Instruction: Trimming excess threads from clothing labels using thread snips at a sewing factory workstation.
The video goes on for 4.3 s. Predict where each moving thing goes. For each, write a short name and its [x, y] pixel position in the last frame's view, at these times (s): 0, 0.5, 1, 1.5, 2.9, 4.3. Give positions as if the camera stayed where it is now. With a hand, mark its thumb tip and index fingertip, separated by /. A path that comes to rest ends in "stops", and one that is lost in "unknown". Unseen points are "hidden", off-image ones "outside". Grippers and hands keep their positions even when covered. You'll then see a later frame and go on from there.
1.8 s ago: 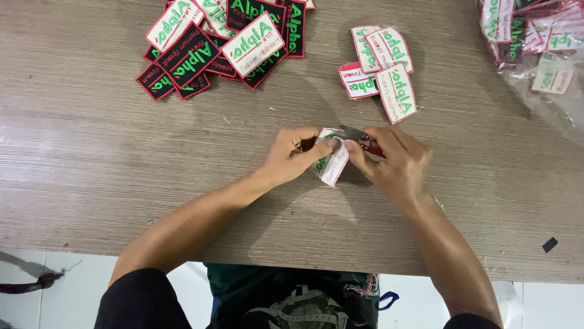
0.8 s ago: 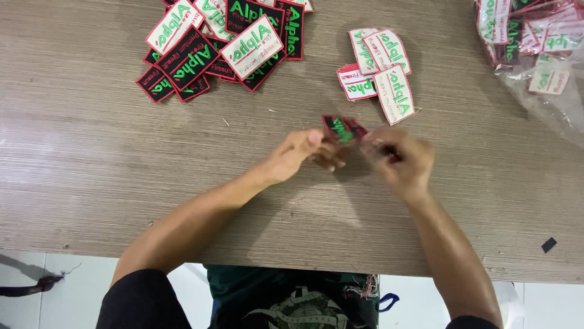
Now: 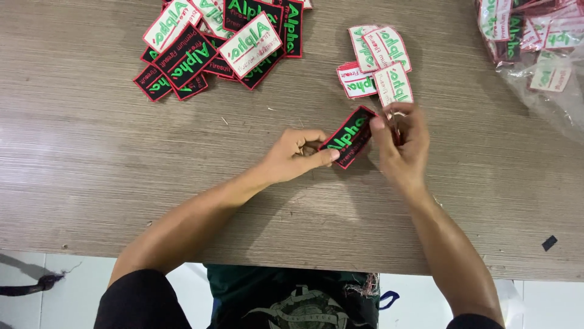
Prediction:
black Alpha label with red border and white back: [349, 137] [340, 108] [334, 111] [332, 108] [331, 114] [341, 116]
red-handled thread snips: [395, 131] [363, 139] [363, 131] [358, 130] [356, 140] [362, 134]
left hand: [333, 155]/[335, 152] [327, 127]/[331, 124] [331, 132]/[331, 120] [331, 132]/[332, 121] [330, 132]/[331, 134] [330, 139]/[337, 132]
right hand: [376, 116]/[384, 112] [339, 158]/[364, 130] [358, 133]/[368, 127] [347, 132]/[366, 126] [344, 136]/[357, 139] [351, 136]/[365, 132]

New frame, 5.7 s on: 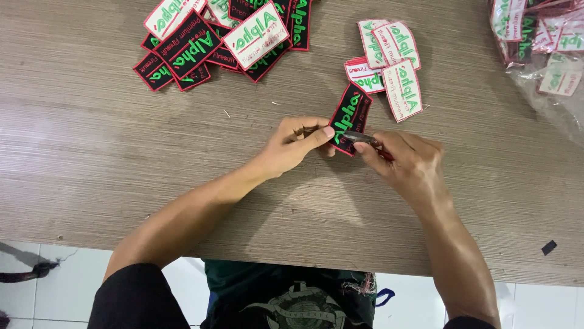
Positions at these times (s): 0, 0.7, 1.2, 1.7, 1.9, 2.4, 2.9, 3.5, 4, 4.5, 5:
black Alpha label with red border and white back: [349, 119] [349, 117] [351, 120] [345, 131] [340, 132] [339, 134] [355, 121] [349, 124] [360, 120] [349, 135] [336, 137]
red-handled thread snips: [369, 143] [365, 142] [367, 142] [386, 142] [382, 144] [380, 145] [397, 133] [393, 135] [397, 135] [404, 133] [385, 129]
left hand: [332, 130]/[339, 130] [332, 129]/[341, 131] [331, 130]/[340, 130] [339, 136]/[337, 136] [322, 113]/[333, 96] [340, 151]/[331, 108] [331, 127]/[333, 115] [286, 89]/[311, 89] [335, 133]/[334, 116] [339, 153]/[334, 130] [329, 128]/[331, 123]
right hand: [360, 143]/[376, 142] [355, 145]/[370, 141] [354, 142]/[371, 140] [352, 141]/[378, 150] [351, 144]/[376, 153] [346, 146]/[371, 153] [359, 135]/[382, 144] [360, 136]/[381, 145] [354, 136]/[376, 146] [366, 128]/[387, 105] [383, 124]/[372, 126]

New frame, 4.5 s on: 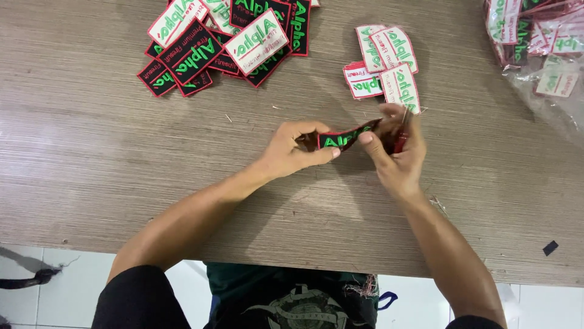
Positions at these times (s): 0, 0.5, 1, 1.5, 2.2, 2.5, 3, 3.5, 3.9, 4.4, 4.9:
black Alpha label with red border and white back: [348, 137] [335, 140] [335, 144] [337, 146] [338, 150] [338, 150] [347, 129] [342, 135] [334, 153] [334, 167] [333, 168]
red-handled thread snips: [401, 135] [383, 131] [373, 142] [369, 141] [370, 146] [370, 145] [379, 133] [378, 142] [371, 137] [370, 149] [371, 148]
left hand: [338, 155]/[332, 132] [328, 131]/[330, 126] [330, 135]/[333, 130] [330, 137]/[333, 132] [333, 142]/[336, 139] [333, 142]/[335, 143] [296, 92]/[302, 96] [333, 132]/[329, 117] [337, 135]/[337, 134] [340, 147]/[340, 150] [343, 147]/[342, 149]
right hand: [364, 131]/[385, 108] [381, 127]/[370, 128] [359, 135]/[361, 143] [359, 134]/[359, 144] [351, 133]/[351, 147] [353, 130]/[352, 145] [364, 129]/[365, 140] [348, 135]/[352, 141] [367, 130]/[359, 133] [357, 142]/[355, 153] [358, 139]/[357, 154]

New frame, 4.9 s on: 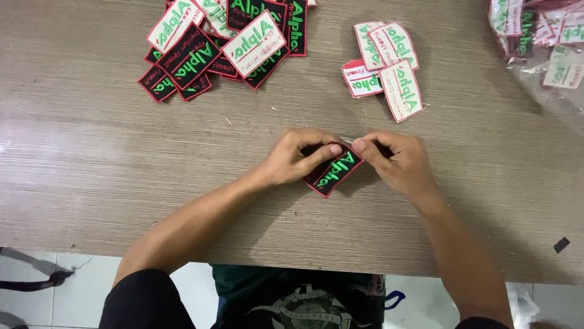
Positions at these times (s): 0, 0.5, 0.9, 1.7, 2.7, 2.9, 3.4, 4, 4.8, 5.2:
black Alpha label with red border and white back: [332, 168] [331, 169] [329, 168] [336, 150] [352, 131] [354, 126] [265, 54] [291, 74] stops
white-backed Alpha label with red border: [401, 90] [401, 90] [401, 90] [401, 90] [401, 90] [401, 90] [402, 89] [397, 92] [441, 77] [408, 82]
red-handled thread snips: [370, 147] [364, 148] [364, 149] [378, 144] [402, 127] [406, 124] [416, 125] [416, 101] [472, 88] [439, 101]
clump of thread scraps: hidden hidden hidden [315, 145] [315, 145] [315, 145] [315, 145] [350, 204] [365, 249] [365, 249]
left hand: [342, 147]/[341, 149] [337, 151]/[333, 157] [337, 151]/[331, 157] [313, 113]/[325, 104] [348, 173]/[340, 90] [347, 186]/[334, 95] [286, 88]/[289, 76] [364, 224]/[379, 183] [345, 211]/[322, 141] [380, 320]/[398, 303]
right hand: [357, 138]/[357, 154] [349, 143]/[354, 152] [350, 143]/[355, 154] [360, 136]/[362, 146] [378, 118]/[381, 140] [383, 116]/[383, 134] [405, 108]/[394, 116] [401, 97]/[423, 94] [459, 82]/[455, 90] [418, 96]/[424, 82]

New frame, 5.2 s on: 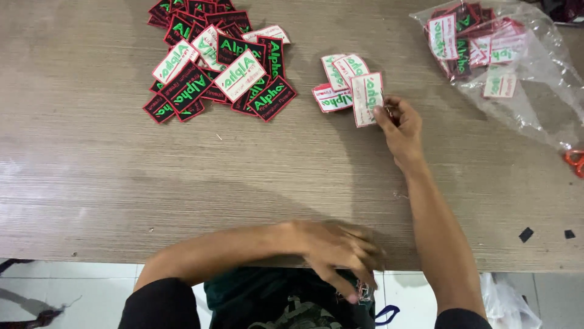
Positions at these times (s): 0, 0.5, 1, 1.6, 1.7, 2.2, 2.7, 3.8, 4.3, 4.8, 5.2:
white-backed Alpha label with red border: [368, 100] [329, 128] [302, 116] [291, 105] [295, 108] [308, 120] [300, 113] stops
red-handled thread snips: [392, 112] [352, 138] [384, 117] [380, 279] [379, 310] [338, 153] [358, 143] [333, 145] [328, 147] [328, 158] [334, 175]
clump of thread scraps: [342, 243] [342, 243] [342, 243] [343, 293] hidden hidden hidden hidden hidden hidden hidden
left hand: [354, 300]/[374, 290] [322, 140]/[324, 137] [294, 125]/[298, 126] [285, 116]/[289, 117] [289, 118]/[293, 120] [306, 133]/[307, 123] [302, 130]/[302, 115] [308, 130]/[302, 122] [308, 131]/[303, 125] [307, 129]/[302, 125] [311, 130]/[306, 123]
right hand: [375, 109]/[379, 98] [328, 139]/[340, 130] [369, 114]/[369, 118] [364, 277]/[349, 292] [379, 317]/[373, 317] [320, 146]/[315, 132] [362, 148]/[346, 136] [322, 146]/[334, 139] [317, 147]/[327, 143] [316, 147]/[325, 149] [324, 170]/[331, 163]

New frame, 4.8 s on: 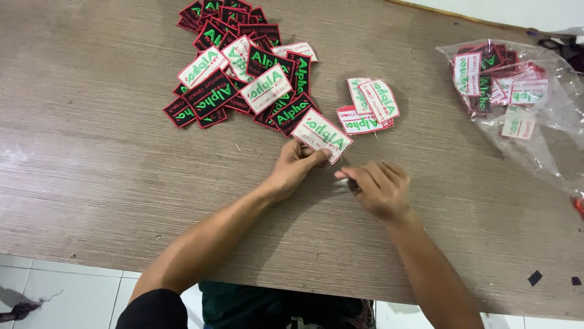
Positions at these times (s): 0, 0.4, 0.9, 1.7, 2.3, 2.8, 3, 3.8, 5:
white-backed Alpha label with red border: [322, 136] [323, 138] [327, 140] [336, 149] [337, 155] [341, 157] [341, 157] [343, 160] [338, 178]
red-handled thread snips: [350, 184] [353, 201] [380, 165] [372, 158] [370, 159] [354, 160] [358, 158] [377, 158] [372, 165]
left hand: [331, 152]/[325, 146] [335, 154]/[331, 145] [339, 154]/[333, 146] [335, 157]/[333, 157] [329, 146]/[328, 142] [339, 154]/[337, 140] [336, 153]/[336, 141] [327, 143]/[323, 132] [339, 164]/[343, 154]
right hand: [339, 171]/[348, 175] [344, 196]/[350, 188] [365, 155]/[364, 172] [368, 159]/[366, 154] [368, 160]/[372, 152] [344, 158]/[359, 153] [348, 154]/[361, 151] [353, 150]/[356, 155] [350, 162]/[355, 153]

